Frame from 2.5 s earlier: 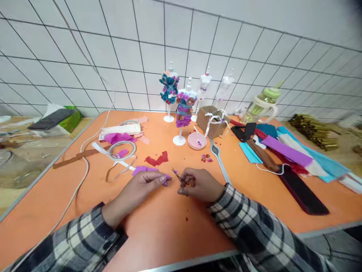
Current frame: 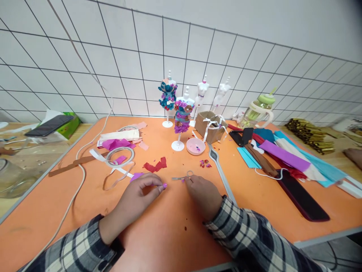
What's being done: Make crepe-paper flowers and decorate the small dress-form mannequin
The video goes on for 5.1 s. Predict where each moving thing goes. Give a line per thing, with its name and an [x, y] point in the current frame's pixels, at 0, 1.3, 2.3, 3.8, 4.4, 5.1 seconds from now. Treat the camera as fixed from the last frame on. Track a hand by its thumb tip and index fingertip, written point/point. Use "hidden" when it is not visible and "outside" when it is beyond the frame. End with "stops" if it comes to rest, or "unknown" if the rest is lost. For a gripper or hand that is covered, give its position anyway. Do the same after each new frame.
small metal scissors: [183, 178] [188, 171] [176, 199] hidden [188, 172] [188, 172]
small purple crepe-paper flower: [165, 186] [160, 176] [169, 189] [172, 190] [176, 187] [174, 194]
left hand: [163, 186]/[164, 191] [160, 178]/[161, 182] [166, 191]/[169, 195] [171, 189]/[174, 191] [174, 193]/[179, 191] [176, 199]/[181, 198]
right hand: [190, 185]/[187, 185] [196, 177]/[193, 178] [171, 221]/[177, 208] [188, 180]/[184, 175] [179, 196]/[178, 194] [177, 194]/[174, 193]

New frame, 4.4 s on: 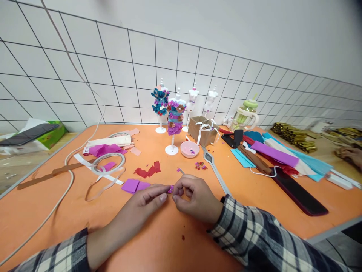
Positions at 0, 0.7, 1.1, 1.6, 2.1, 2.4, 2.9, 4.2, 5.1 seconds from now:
small purple crepe-paper flower: [171, 190] [169, 198] [170, 199] [169, 197] [169, 198] [169, 200] [170, 201] [170, 197] [168, 193]
left hand: [169, 195]/[174, 195] [171, 203]/[177, 202] [165, 201]/[167, 193] [165, 196]/[165, 201] [165, 197]/[165, 201] [165, 199]/[165, 202] [167, 200]/[167, 205] [169, 195]/[170, 198] [168, 196]/[169, 204]

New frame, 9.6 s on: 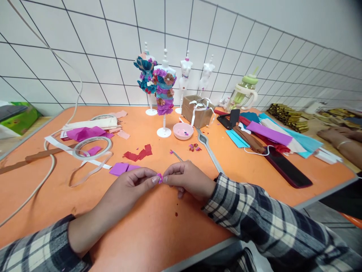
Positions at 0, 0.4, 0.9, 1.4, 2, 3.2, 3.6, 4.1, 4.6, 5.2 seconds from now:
left hand: [160, 179]/[160, 181] [160, 180]/[162, 181] [160, 180]/[162, 180] [160, 181]/[163, 172] [158, 180]/[159, 183] [160, 183]/[157, 186] [160, 181]/[160, 179] [161, 183]/[159, 171] [165, 180]/[165, 177] [162, 183]/[162, 187]
right hand: [162, 182]/[165, 182] [165, 183]/[166, 184] [163, 178]/[166, 179] [162, 181]/[165, 181] [164, 178]/[165, 166] [162, 183]/[163, 182] [163, 182]/[164, 182] [167, 180]/[162, 177] [161, 173]/[163, 174] [163, 178]/[163, 182]

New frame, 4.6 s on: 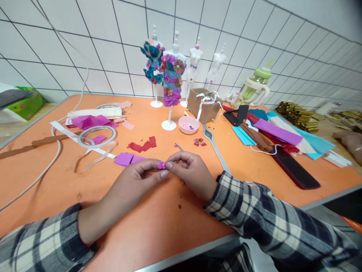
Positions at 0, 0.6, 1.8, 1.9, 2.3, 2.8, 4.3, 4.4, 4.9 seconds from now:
small purple crepe-paper flower: [162, 165] [163, 169] [164, 166] [165, 166] [165, 166] [165, 166] [166, 164] [166, 165] [165, 174]
left hand: [170, 172]/[169, 169] [166, 175]/[166, 179] [164, 169]/[162, 173] [165, 170]/[162, 175] [165, 171]/[164, 172] [166, 171]/[165, 173] [163, 169]/[161, 164] [164, 169]/[162, 170] [162, 171]/[162, 172]
right hand: [166, 165]/[168, 166] [167, 170]/[167, 174] [164, 172]/[168, 173] [164, 171]/[168, 172] [167, 173]/[169, 173] [166, 173]/[169, 173] [166, 167]/[168, 168] [165, 168]/[167, 169] [168, 175]/[168, 167]

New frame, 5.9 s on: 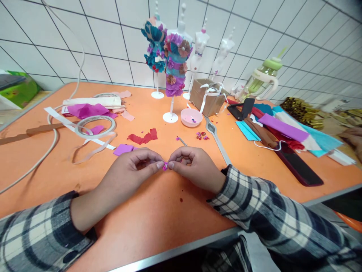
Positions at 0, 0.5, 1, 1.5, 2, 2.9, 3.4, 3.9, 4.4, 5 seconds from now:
small metal scissors: [183, 142] [183, 142] [183, 142] [183, 142] [183, 142] [183, 142] [183, 142] [183, 142] [186, 143] [196, 150]
small purple crepe-paper flower: [165, 166] [166, 169] [165, 172] [164, 167] [165, 159] [168, 168] [166, 168] [167, 158] [154, 151] [152, 152]
left hand: [164, 164]/[163, 166] [164, 166]/[162, 170] [164, 168]/[163, 173] [163, 166]/[162, 168] [168, 163]/[166, 161] [170, 171]/[170, 174] [170, 172]/[169, 175] [169, 166]/[167, 153] [155, 152]/[154, 152] [154, 151]/[151, 154]
right hand: [168, 165]/[170, 166] [169, 168]/[171, 168] [168, 171]/[170, 170] [167, 167]/[172, 168] [170, 160]/[173, 162] [170, 167]/[172, 167] [169, 169]/[170, 168] [167, 162]/[170, 163] [185, 149]/[182, 146] [209, 157]/[204, 160]

